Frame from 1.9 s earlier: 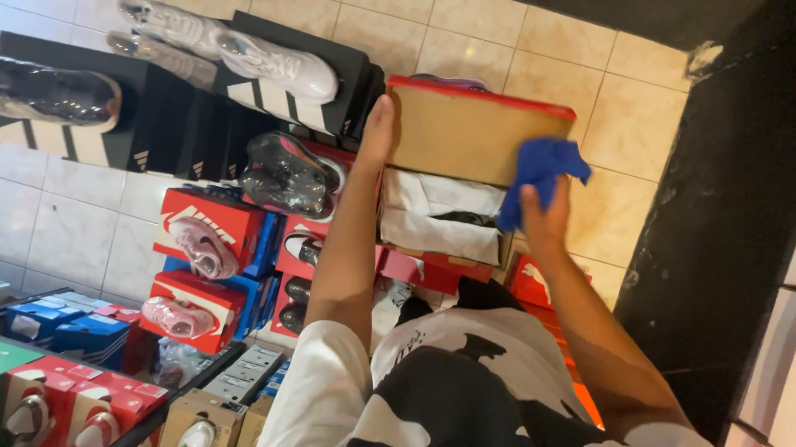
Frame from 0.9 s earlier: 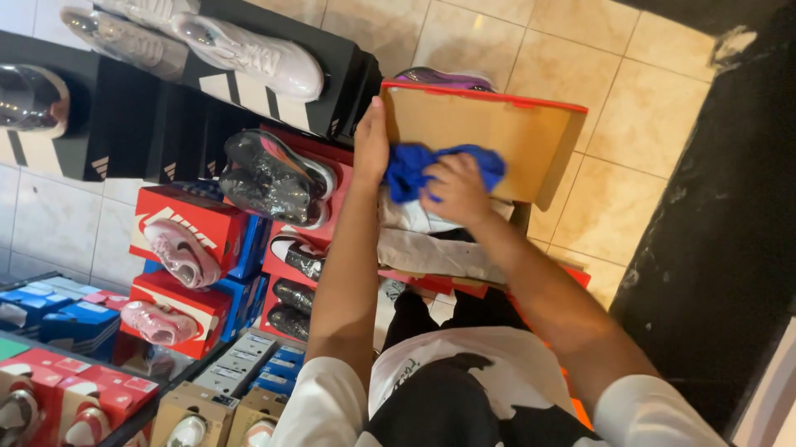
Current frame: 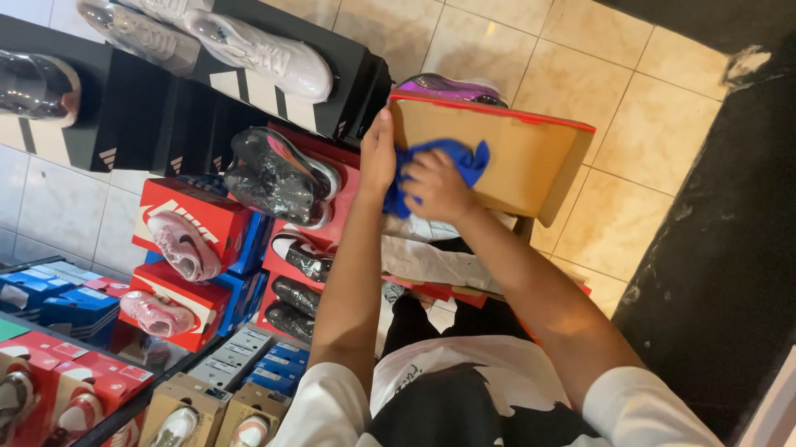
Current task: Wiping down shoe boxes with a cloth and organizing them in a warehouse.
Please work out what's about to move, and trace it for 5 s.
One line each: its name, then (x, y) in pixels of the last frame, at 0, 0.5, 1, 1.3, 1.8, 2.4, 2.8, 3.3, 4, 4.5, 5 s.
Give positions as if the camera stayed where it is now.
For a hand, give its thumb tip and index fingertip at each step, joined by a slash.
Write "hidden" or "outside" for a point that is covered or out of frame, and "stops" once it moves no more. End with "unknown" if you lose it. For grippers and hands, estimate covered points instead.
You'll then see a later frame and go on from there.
blue cloth: (433, 168) (609, 369) (519, 317) (615, 396) (602, 360) (572, 328) (569, 320) (578, 321) (460, 317) (449, 290) (453, 306)
red Puma shoe box: (466, 205) (456, 249) (457, 246) (563, 308) (582, 306) (559, 293) stops
red Puma shoe box: (435, 292) (435, 292) (435, 292) (435, 292) (435, 292) (435, 292) (435, 292) (435, 292) (429, 272) (425, 259) (430, 270)
left hand: (387, 106)/(387, 105) (336, 210)/(389, 210) (401, 237)/(385, 217) (504, 294)/(485, 252) (558, 297)/(528, 276) (530, 286)/(521, 282) (525, 286)/(516, 282) (514, 284)/(506, 280) (422, 276)/(415, 276) (408, 255)/(388, 250) (408, 267)/(387, 258)
right hand: (403, 192)/(403, 188) (579, 309)/(562, 306) (515, 282)/(520, 269) (634, 365)/(633, 341) (618, 329)/(621, 327) (590, 311)/(593, 311) (593, 307)/(596, 307) (582, 298)/(590, 299) (459, 284)/(458, 282) (454, 269)/(463, 267) (451, 285)/(465, 280)

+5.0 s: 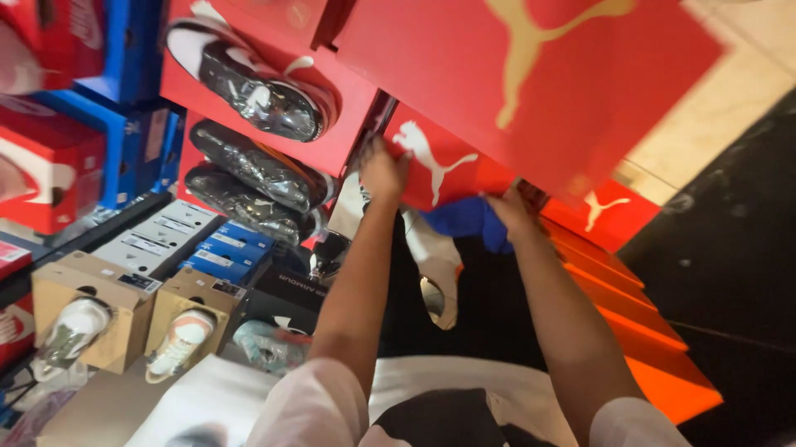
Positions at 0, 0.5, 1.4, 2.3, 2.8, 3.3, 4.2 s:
blue cloth: (469, 220) (521, 396) (595, 66) outside outside outside (562, 90)
red Puma shoe box: (445, 164) (455, 314) (534, 56) (523, 53) (547, 68) (530, 73) (541, 51)
left hand: (410, 154)/(378, 137) (354, 279)/(306, 222) outside outside outside outside outside
right hand: (473, 190)/(491, 184) (513, 354)/(542, 313) (589, 176)/(629, 36) (576, 29)/outside outside outside (504, 177)/(463, 130)

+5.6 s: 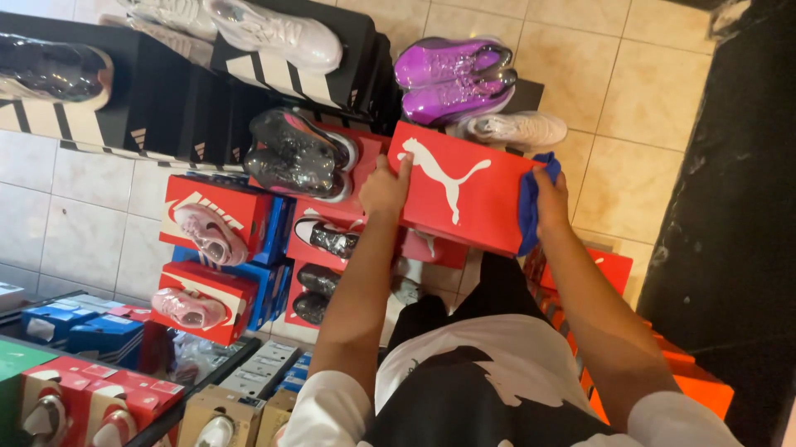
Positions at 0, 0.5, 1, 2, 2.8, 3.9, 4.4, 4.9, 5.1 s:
blue cloth: (532, 201) (540, 313) (449, 217) (435, 221) (479, 262) (387, 184) (392, 200) (476, 250) (461, 150)
red Puma shoe box: (458, 189) (463, 187) (456, 190) (459, 186) (455, 190) (455, 193) (458, 194) (471, 194) (481, 174)
left hand: (410, 157)/(388, 168) (398, 153)/(376, 144) (429, 207)/(413, 199) (423, 226)/(416, 228) (450, 267)/(447, 266) (387, 151)/(380, 160) (390, 211)/(368, 206) (447, 230)/(449, 227) (446, 146)/(444, 138)
right hand: (540, 169)/(547, 164) (520, 290)/(531, 274) (478, 208)/(462, 185) (472, 198)/(450, 159) (468, 201)/(447, 163) (467, 206)/(444, 168) (466, 203)/(444, 165) (480, 176)/(451, 155) (549, 162)/(499, 111)

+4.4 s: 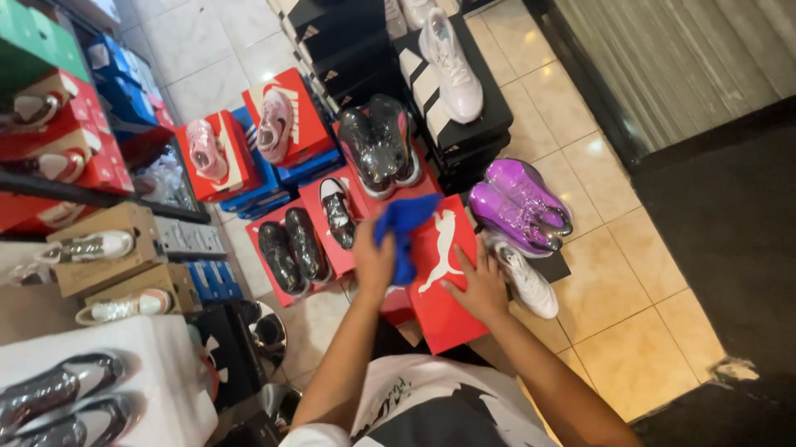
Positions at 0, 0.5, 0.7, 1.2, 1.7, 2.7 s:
blue cloth: (403, 230) (415, 317) (475, 248) (512, 204) (511, 198) (510, 220)
red Puma shoe box: (444, 273) (451, 281) (470, 275) (489, 255) (492, 255) (478, 262)
left hand: (394, 235)/(385, 217) (413, 284)/(416, 284) (469, 235)/(473, 230) (522, 230)/(520, 196) (528, 218)/(517, 188) (511, 243)/(524, 219)
right hand: (442, 284)/(456, 247) (469, 277)/(467, 245) (516, 313)/(521, 252) (581, 294)/(566, 245) (587, 288)/(563, 240) (579, 292)/(556, 254)

